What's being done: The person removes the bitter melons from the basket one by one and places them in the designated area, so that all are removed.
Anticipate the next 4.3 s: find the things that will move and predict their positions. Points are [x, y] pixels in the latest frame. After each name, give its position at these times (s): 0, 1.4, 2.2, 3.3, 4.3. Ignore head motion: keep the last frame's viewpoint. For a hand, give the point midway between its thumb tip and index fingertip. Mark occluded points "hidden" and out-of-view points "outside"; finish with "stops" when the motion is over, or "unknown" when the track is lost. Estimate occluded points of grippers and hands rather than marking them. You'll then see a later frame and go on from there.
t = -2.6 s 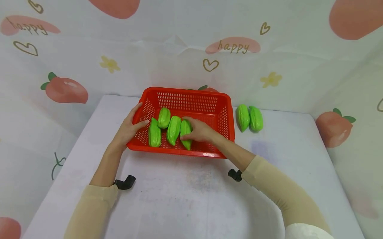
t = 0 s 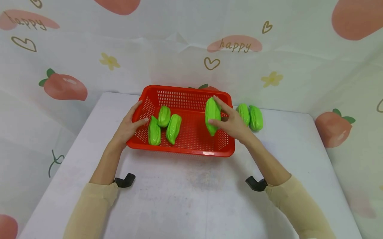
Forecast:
green bitter melon: [212, 116] [247, 118] [263, 118] [273, 114] [270, 118]
right hand: [210, 109] [247, 112] [262, 112] [275, 108] [271, 112]

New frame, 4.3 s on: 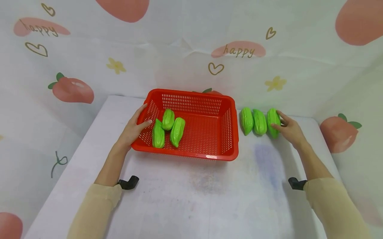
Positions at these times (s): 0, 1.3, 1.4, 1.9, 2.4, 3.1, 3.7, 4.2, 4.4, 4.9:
right hand: [274, 116] [273, 118] [274, 118] [281, 116] [276, 115] [264, 116] [250, 119] [239, 121] [233, 123] [221, 123]

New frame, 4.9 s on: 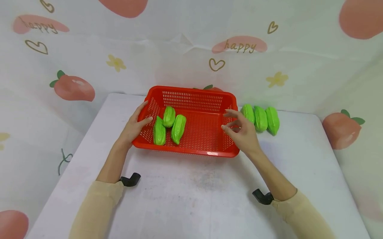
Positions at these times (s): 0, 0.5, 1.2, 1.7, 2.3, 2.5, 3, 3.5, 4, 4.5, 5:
green bitter melon: [178, 129] [178, 129] [178, 129] [178, 129] [178, 129] [178, 129] [177, 129] [179, 129] [180, 129] [181, 127] [185, 124]
right hand: [222, 119] [207, 117] [192, 119] [185, 118] [180, 120] [177, 121] [173, 123] [172, 122] [173, 122] [174, 121] [178, 117]

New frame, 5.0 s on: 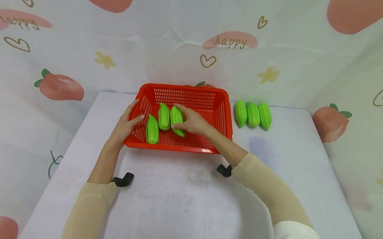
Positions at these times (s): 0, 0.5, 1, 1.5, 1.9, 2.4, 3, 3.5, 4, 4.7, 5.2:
green bitter melon: [178, 121] [185, 119] [190, 116] [205, 117] [214, 120] [228, 122] [241, 129] [248, 135] [249, 140] stops
right hand: [170, 115] [180, 112] [187, 109] [202, 108] [212, 111] [227, 113] [243, 121] [251, 128] [250, 133] stops

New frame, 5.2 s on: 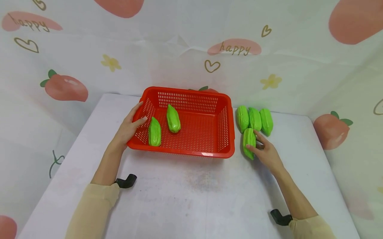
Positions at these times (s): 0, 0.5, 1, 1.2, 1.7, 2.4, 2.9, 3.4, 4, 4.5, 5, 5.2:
right hand: [250, 138] [253, 138] [259, 133] [259, 131] [255, 127] [235, 124] [220, 121] [204, 118] [190, 116] [180, 116] [175, 117] [173, 118]

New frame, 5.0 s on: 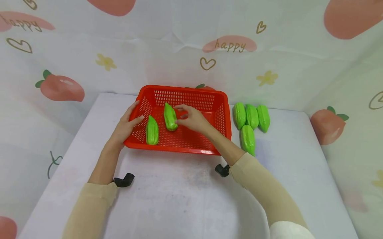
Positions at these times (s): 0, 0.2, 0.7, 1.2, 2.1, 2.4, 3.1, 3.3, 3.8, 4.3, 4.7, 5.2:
green bitter melon: [170, 118] [170, 118] [170, 117] [170, 118] [170, 117] [170, 115] [177, 110] [179, 111] [189, 112] [203, 114] [210, 115] [220, 118]
right hand: [172, 115] [170, 116] [166, 119] [165, 118] [166, 118] [166, 116] [172, 112] [175, 113] [185, 115] [200, 117] [207, 119] [219, 121]

